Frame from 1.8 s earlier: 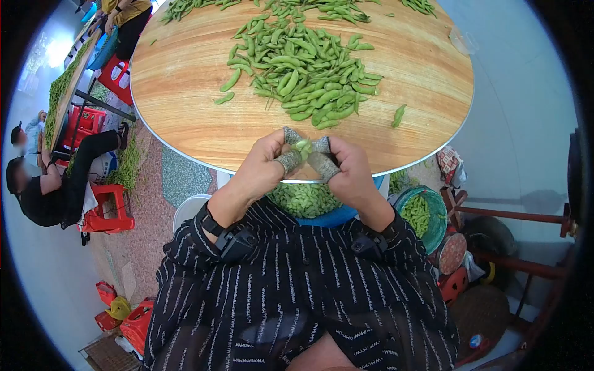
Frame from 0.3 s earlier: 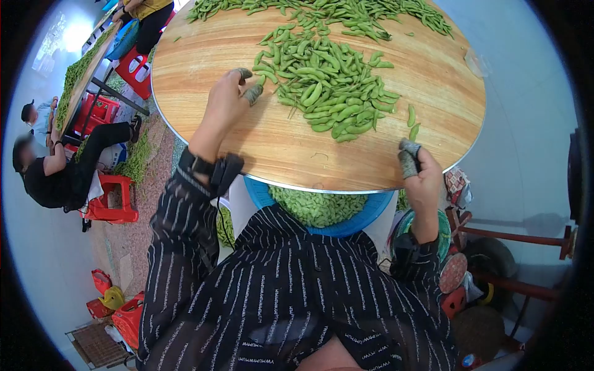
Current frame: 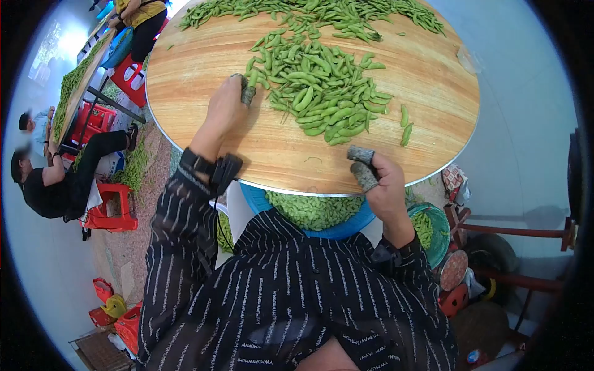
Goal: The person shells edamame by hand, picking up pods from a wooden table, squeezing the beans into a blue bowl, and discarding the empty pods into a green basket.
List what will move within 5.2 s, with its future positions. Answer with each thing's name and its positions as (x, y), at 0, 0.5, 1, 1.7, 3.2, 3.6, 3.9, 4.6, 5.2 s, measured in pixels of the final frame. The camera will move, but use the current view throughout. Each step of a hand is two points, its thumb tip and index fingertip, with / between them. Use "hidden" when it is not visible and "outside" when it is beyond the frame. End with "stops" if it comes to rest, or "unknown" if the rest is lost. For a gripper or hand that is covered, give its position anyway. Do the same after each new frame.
green edamame pod: (271, 104) (320, 150) (323, 153) (321, 164) (357, 161) (403, 130) stops
left hand: (249, 93)/(243, 86) (307, 164)/(308, 154) (315, 176)/(315, 160) (304, 151)/(316, 166) (323, 184)/(331, 173) (342, 156)/(337, 143) (336, 145)/(328, 137) (329, 159)/(329, 162) (333, 164)/(336, 166)
right hand: (354, 168)/(353, 155) (327, 167)/(321, 160) (325, 164)/(322, 156) (326, 177)/(322, 171) (361, 167)/(359, 160) (414, 138)/(413, 126) (389, 164)/(389, 152) (345, 174)/(339, 160) (341, 178)/(337, 165)

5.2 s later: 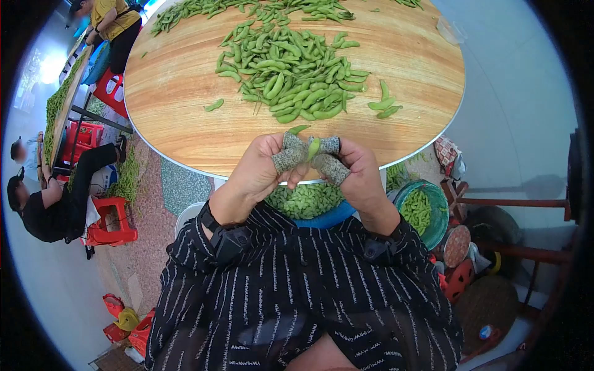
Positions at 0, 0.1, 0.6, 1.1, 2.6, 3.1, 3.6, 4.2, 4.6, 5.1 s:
green edamame pod: (313, 147) (314, 146) (314, 146) (313, 148) (303, 153) (300, 152) (313, 148) (327, 143) (336, 139) (374, 122)
left hand: (305, 149)/(310, 151) (307, 153)/(311, 152) (308, 164)/(310, 144) (312, 171)/(306, 147) (297, 162)/(296, 156) (294, 171)/(289, 158) (288, 174)/(294, 153) (287, 174)/(292, 153) (296, 179)/(299, 162) (292, 132)/(283, 129)
right hand: (317, 162)/(311, 149) (317, 160)/(311, 148) (317, 160)/(312, 147) (313, 163)/(306, 152) (311, 162)/(305, 150) (305, 171)/(301, 159) (309, 172)/(311, 164) (312, 173)/(313, 165) (348, 146)/(347, 136) (363, 142)/(361, 127)

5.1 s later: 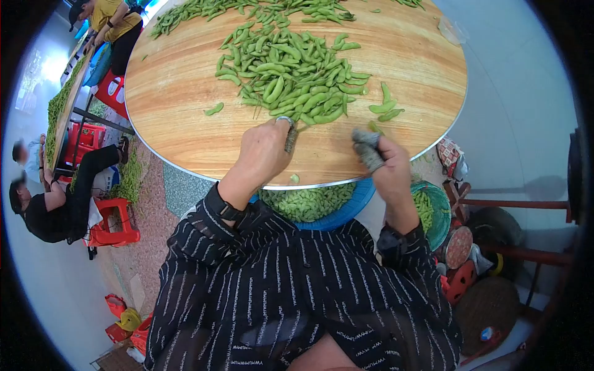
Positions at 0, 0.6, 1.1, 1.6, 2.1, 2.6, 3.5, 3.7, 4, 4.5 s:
short green edamame pod: (298, 129) hidden hidden (302, 142) (307, 139) (315, 154) (309, 154) (302, 163) (349, 140) (378, 121)
left hand: (292, 136)/(282, 133) (284, 135)/(282, 125) (281, 132)/(276, 126) (285, 147)/(278, 139) (299, 149)/(295, 138) (308, 166)/(307, 160) (307, 163)/(303, 160) (296, 173)/(295, 160) (300, 184)/(296, 179) (282, 132)/(276, 126)
right hand: (364, 146)/(362, 131) (381, 134)/(380, 121) (304, 178)/(296, 168) (318, 152)/(310, 145) (328, 157)/(323, 148) (322, 166)/(317, 162) (313, 173)/(311, 164) (314, 180)/(312, 169) (358, 148)/(358, 138) (334, 158)/(330, 144)

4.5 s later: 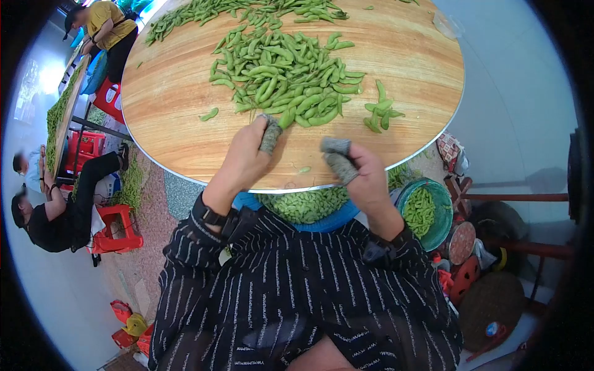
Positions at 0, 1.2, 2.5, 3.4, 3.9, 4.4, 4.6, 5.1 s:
green edamame pod: (287, 118) (296, 155) (293, 166) (292, 166) (291, 166) (293, 158) (304, 152) (291, 153)
left hand: (276, 135)/(270, 129) (307, 181)/(297, 161) (287, 189)/(286, 175) (284, 187)/(289, 167) (293, 173)/(284, 153) (287, 166)/(286, 151) (281, 162)/(278, 143) (292, 166)/(285, 146)
right hand: (329, 160)/(325, 146) (299, 173)/(292, 164) (303, 186)/(302, 175) (306, 188)/(306, 175) (314, 170)/(306, 155) (313, 165)/(304, 153) (318, 155)/(311, 139) (303, 163)/(297, 146)

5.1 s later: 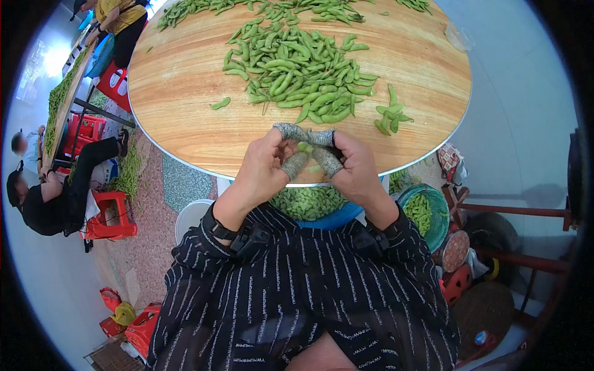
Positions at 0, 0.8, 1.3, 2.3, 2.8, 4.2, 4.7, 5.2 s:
green edamame pod: (305, 147) (314, 151) (316, 153) (321, 156) (315, 158) (383, 127) stops
plump green edamame pod: hidden hidden hidden hidden hidden hidden (343, 131) (336, 141)
short green edamame pod: hidden hidden hidden hidden hidden hidden (345, 123) (333, 133)
left hand: (305, 160)/(300, 140) (297, 159)/(298, 148) (311, 160)/(310, 140) (313, 162)/(320, 141) (313, 169)/(312, 150) (331, 126)/(333, 117) (323, 136)/(321, 129) (318, 152)/(319, 139)
right hand: (317, 158)/(312, 141) (332, 145)/(322, 138) (320, 155)/(313, 147) (342, 164)/(342, 157) (329, 165)/(328, 156) (396, 135)/(395, 122) (362, 155)/(355, 145) (351, 158)/(343, 151)

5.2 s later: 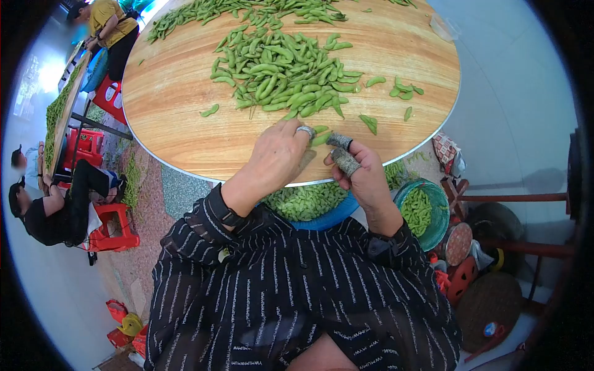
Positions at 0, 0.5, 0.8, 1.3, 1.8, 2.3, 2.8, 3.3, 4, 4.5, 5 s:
plump green edamame pod: (320, 139) (316, 143) (314, 146) (311, 147) (311, 150) (308, 155) (306, 168) (305, 161) (305, 161) (295, 157) (301, 160)
left hand: (304, 151)/(304, 138) (297, 153)/(296, 143) (297, 147)/(297, 142) (296, 163)/(297, 141) (298, 168)/(295, 154) (290, 153)/(299, 164) (293, 149)/(302, 169) (301, 169)/(303, 162) (297, 174)/(301, 159) (293, 172)/(293, 158) (287, 177)/(290, 160)
right hand: (337, 154)/(328, 148) (332, 160)/(323, 148) (320, 161)/(312, 156) (313, 158)/(304, 145) (315, 161)/(308, 155) (317, 165)/(310, 159) (317, 173)/(310, 167) (316, 173)/(315, 166) (314, 174)/(310, 172) (311, 166)/(306, 167) (308, 164)/(303, 165)

